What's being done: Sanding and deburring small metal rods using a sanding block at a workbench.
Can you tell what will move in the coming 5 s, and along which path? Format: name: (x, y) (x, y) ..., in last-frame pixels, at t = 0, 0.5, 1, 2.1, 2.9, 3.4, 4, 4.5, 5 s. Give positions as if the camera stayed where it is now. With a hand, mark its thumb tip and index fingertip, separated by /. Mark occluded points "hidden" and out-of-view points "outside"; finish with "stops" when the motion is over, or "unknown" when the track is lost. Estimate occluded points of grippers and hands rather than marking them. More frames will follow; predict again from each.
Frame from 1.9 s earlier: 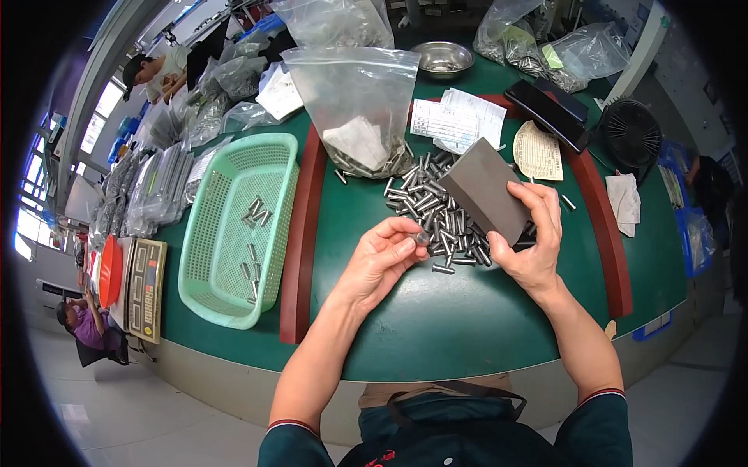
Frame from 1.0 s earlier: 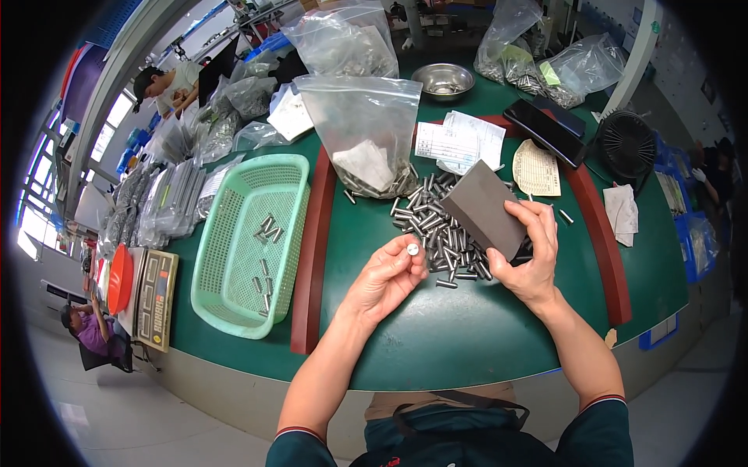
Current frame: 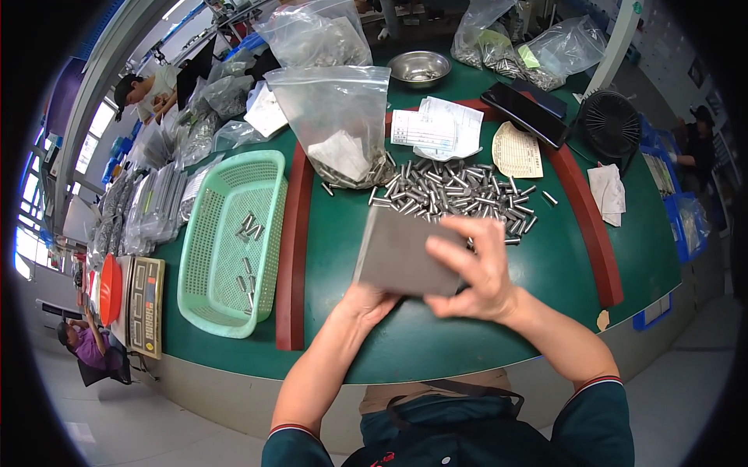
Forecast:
gray-brown sanding block: (410, 253) (405, 280) (427, 242) (433, 231) (455, 195) (431, 231) (423, 252) (404, 276) (449, 204)
left hand: (398, 254)/(408, 239) (398, 252)/(409, 240) (398, 260)/(418, 247) (410, 261)/(419, 258) (407, 259)/(414, 250) (405, 259)/(413, 247) (407, 256)/(408, 243) (399, 248)/(409, 237) (409, 263)/(416, 250)
right hand: (430, 288)/(433, 238) (429, 297)/(435, 246) (445, 278)/(451, 227) (444, 274)/(453, 221) (458, 241)/(475, 191) (444, 278)/(455, 223) (441, 289)/(450, 230) (428, 298)/(430, 250) (452, 257)/(466, 206)

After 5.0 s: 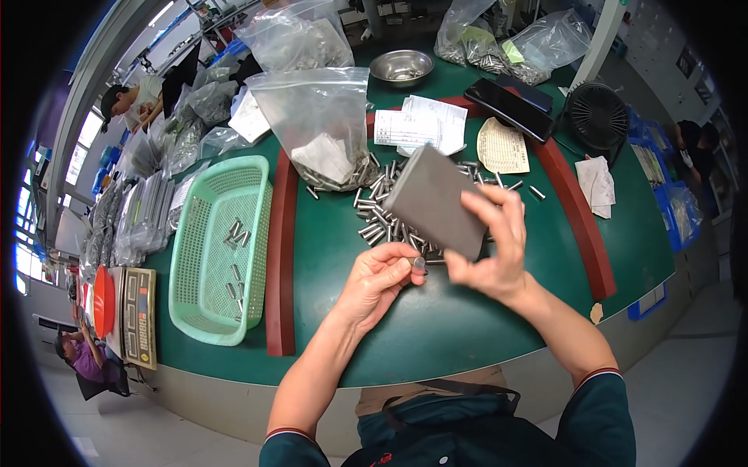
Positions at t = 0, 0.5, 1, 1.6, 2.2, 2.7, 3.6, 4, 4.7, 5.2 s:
gray-brown sanding block: (437, 202) (433, 202) (399, 263) (413, 216) (416, 225) (407, 224) (427, 209) (386, 277) (449, 188) (443, 191)
small metal rod: (417, 264) (409, 260) (408, 261) (408, 263) hidden hidden (406, 249) (405, 251) (404, 255) (400, 248)
left hand: (399, 263)/(406, 249) (395, 259)/(405, 252) (399, 260)/(407, 240) (397, 250)/(404, 238) (390, 245)/(399, 227) (389, 264)/(400, 255) (392, 251)/(402, 246) (401, 249)/(404, 234) (390, 252)/(404, 249) (387, 245)/(399, 246)
right hand: (442, 256)/(454, 203) (440, 257)/(454, 202) (421, 292)/(424, 242) (436, 265)/(441, 217) (431, 270)/(438, 218) (422, 265)/(429, 217) (438, 256)/(451, 204) (427, 288)/(424, 239) (455, 236)/(471, 183) (449, 238)/(466, 186)

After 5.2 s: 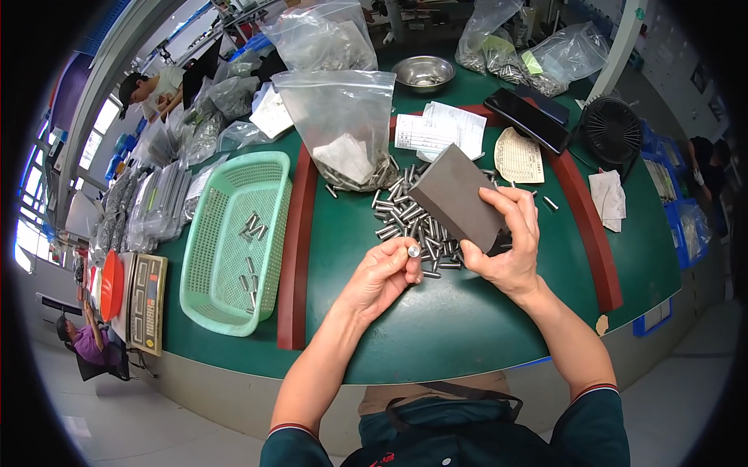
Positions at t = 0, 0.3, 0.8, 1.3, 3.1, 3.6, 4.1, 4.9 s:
gray-brown sanding block: (458, 197) (449, 205) (437, 210) (438, 218) (470, 188) hidden hidden (471, 187)
small metal rod: (414, 251) (413, 249) (424, 256) (417, 255) (416, 252) (407, 238) (402, 240) (252, 223)
left hand: (401, 248)/(413, 249) (400, 245)/(413, 249) (409, 251)/(423, 258) (406, 251)/(413, 259) (407, 258)/(404, 246) (397, 245)/(406, 227) (384, 234)/(399, 230) (252, 229)/(247, 222)
right hand: (462, 243)/(480, 193) (457, 252)/(471, 200) (447, 253)/(460, 203) (447, 262)/(462, 210) (472, 231)/(492, 184) unknown

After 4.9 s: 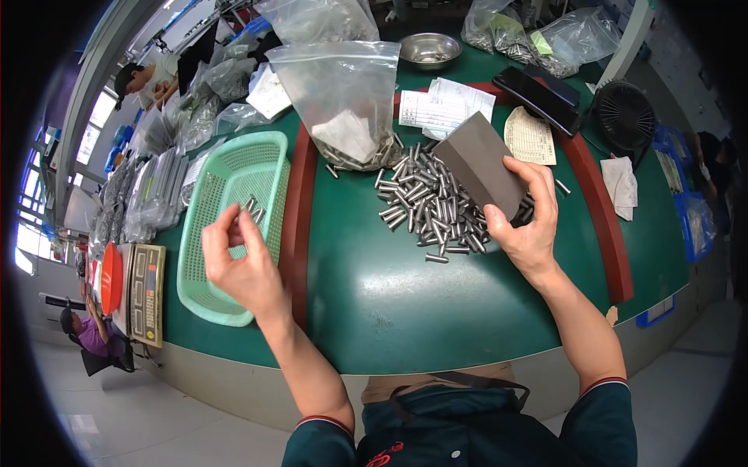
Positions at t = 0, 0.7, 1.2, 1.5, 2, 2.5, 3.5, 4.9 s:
gray-brown sanding block: (482, 167) (482, 167) (478, 169) (476, 171) (459, 190) (440, 206) (445, 211) (482, 175)
small metal rod: (397, 222) (397, 222) (392, 218) (386, 217) (415, 230) (411, 235) (404, 228) (411, 224)
left hand: (247, 214)/(241, 207) (351, 220)/(351, 214) (384, 227)/(381, 216) (382, 224)/(377, 216) (412, 239)/(407, 224) (418, 240)/(409, 231) (410, 236)/(402, 233) (399, 231)/(407, 220)
right hand: (485, 211)/(503, 162) (487, 213)/(504, 163) (488, 214)/(502, 164) (484, 217)/(500, 165) (465, 237)/(481, 183) (447, 252)/(463, 195) (450, 259)/(467, 204) (483, 220)/(505, 171)

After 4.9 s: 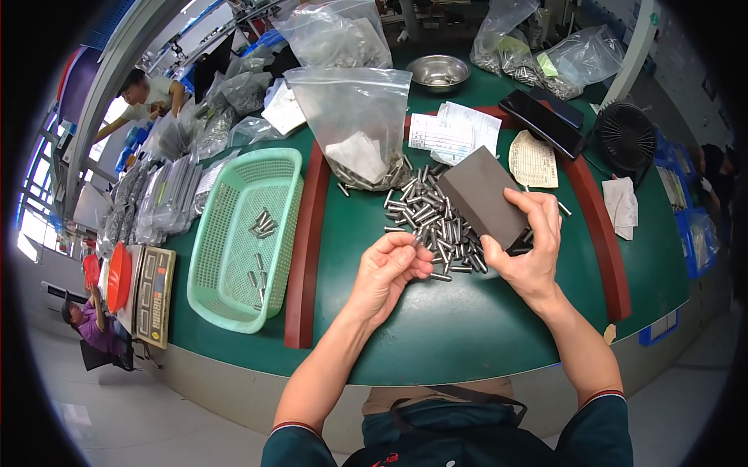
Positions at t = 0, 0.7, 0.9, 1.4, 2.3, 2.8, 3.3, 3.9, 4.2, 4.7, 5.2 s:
gray-brown sanding block: (485, 197) (479, 203) (479, 202) (481, 201) (477, 206) (470, 212) (457, 227) (489, 210) (489, 212) (490, 214) (493, 218)
small metal rod: (417, 243) (408, 241) (406, 240) (411, 244) (416, 244) (408, 242) (391, 230) (416, 224) (417, 219) hidden hidden
left hand: (406, 249)/(413, 240) (394, 236)/(412, 241) (392, 238)/(412, 242) (408, 249)/(416, 235) (414, 251)/(415, 237) (411, 247)/(409, 236) (390, 237)/(389, 223) (416, 236)/(416, 223) (415, 235)/(415, 221) (449, 272)/(443, 259) (443, 291)/(440, 284)
right hand: (485, 240)/(506, 194) (480, 245)/(498, 200) (480, 245)/(498, 199) (481, 243)/(500, 197) (478, 248)/(495, 202) (474, 255)/(488, 207) (468, 268)/(479, 218) (501, 251)/(502, 206) (500, 253)/(503, 208) (496, 257)/(504, 208) (497, 261)/(509, 210)

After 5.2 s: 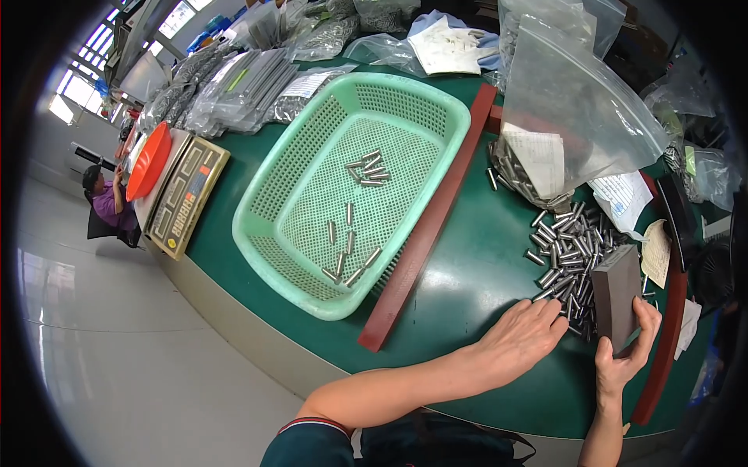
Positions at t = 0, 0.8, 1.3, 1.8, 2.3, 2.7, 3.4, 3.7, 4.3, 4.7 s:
gray-brown sanding block: (617, 298) (618, 300) (598, 305) (593, 304) (590, 306) (586, 307) (592, 301) stops
small metal rod: hidden hidden (552, 280) (545, 273) (548, 277) (545, 272) (559, 293) (560, 295) (554, 290) (554, 286)
left hand: (539, 340)/(542, 333) (559, 290)/(564, 273) (547, 286)/(543, 271) (540, 282)/(538, 263) (540, 285)/(540, 273) (538, 284)/(538, 274) (548, 302)/(552, 294) (550, 301)/(553, 292) (547, 295)/(546, 287) (547, 294)/(549, 279)
right hand: (599, 338)/(633, 300) (602, 338)/(632, 301) (568, 347)/(616, 314) (561, 345)/(610, 312) (557, 348)/(606, 315) (553, 348)/(603, 315) (559, 343)/(611, 310) (561, 343)/(613, 309) (557, 347)/(614, 313) (553, 347)/(611, 314)

